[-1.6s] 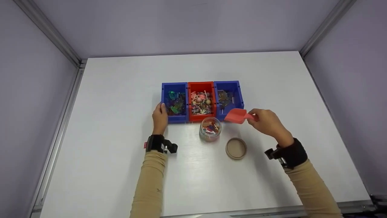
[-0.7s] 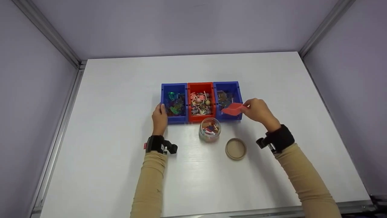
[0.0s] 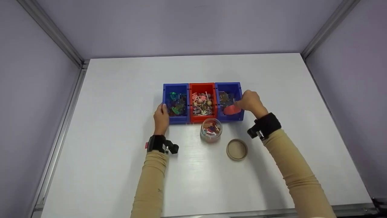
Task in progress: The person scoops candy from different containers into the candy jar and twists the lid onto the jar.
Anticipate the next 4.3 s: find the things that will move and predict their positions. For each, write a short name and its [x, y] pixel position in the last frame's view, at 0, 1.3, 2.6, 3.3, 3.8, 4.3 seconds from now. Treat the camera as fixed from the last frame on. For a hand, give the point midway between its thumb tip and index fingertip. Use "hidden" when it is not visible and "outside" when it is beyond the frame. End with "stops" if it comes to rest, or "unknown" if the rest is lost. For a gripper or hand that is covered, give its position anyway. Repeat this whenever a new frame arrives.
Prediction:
pink plastic scoop: [232, 110] [228, 111] [227, 106] [227, 104] stops
right hand: [238, 104] [233, 109] [229, 109] [228, 110] [229, 109] [233, 108]

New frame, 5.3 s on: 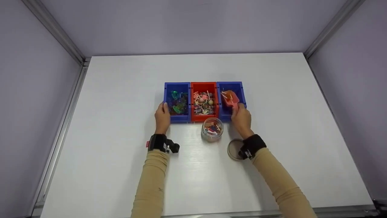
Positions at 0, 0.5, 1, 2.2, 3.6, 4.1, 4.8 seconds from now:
pink plastic scoop: [231, 100] [231, 100] [233, 102] [229, 122] [232, 125] [234, 122] [240, 116]
right hand: [235, 106] [236, 107] [239, 108] [240, 125] [244, 125] [245, 122] [251, 118]

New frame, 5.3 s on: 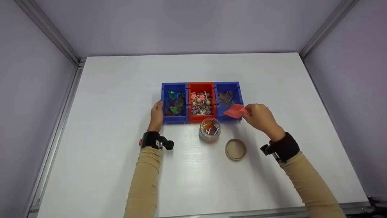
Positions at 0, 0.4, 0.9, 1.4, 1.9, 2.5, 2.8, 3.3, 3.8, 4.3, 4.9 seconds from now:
pink plastic scoop: [236, 111] [231, 112] [228, 111] [224, 110] [225, 107] [224, 103] [225, 102] [226, 103] [225, 100] stops
right hand: [245, 112] [238, 112] [236, 110] [229, 106] [229, 107] [228, 106] [229, 106] [230, 103] [227, 106] stops

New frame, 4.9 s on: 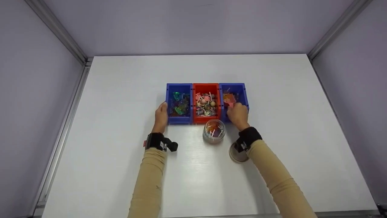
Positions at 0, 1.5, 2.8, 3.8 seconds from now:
pink plastic scoop: [230, 101] [234, 102] [237, 110] [231, 129]
right hand: [231, 108] [238, 109] [243, 119] [244, 136]

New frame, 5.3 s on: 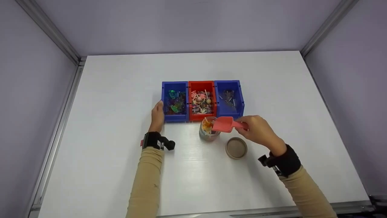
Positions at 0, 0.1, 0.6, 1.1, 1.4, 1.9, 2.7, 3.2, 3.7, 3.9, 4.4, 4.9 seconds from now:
pink plastic scoop: [224, 125] [224, 125] [228, 126] [235, 119] [237, 110] [234, 107] [234, 107] [232, 108] [228, 107] [229, 105] stops
right hand: [237, 126] [235, 126] [240, 126] [247, 120] [246, 112] [244, 108] [239, 100] [235, 100] [233, 103] [232, 103] [234, 107] [235, 105]

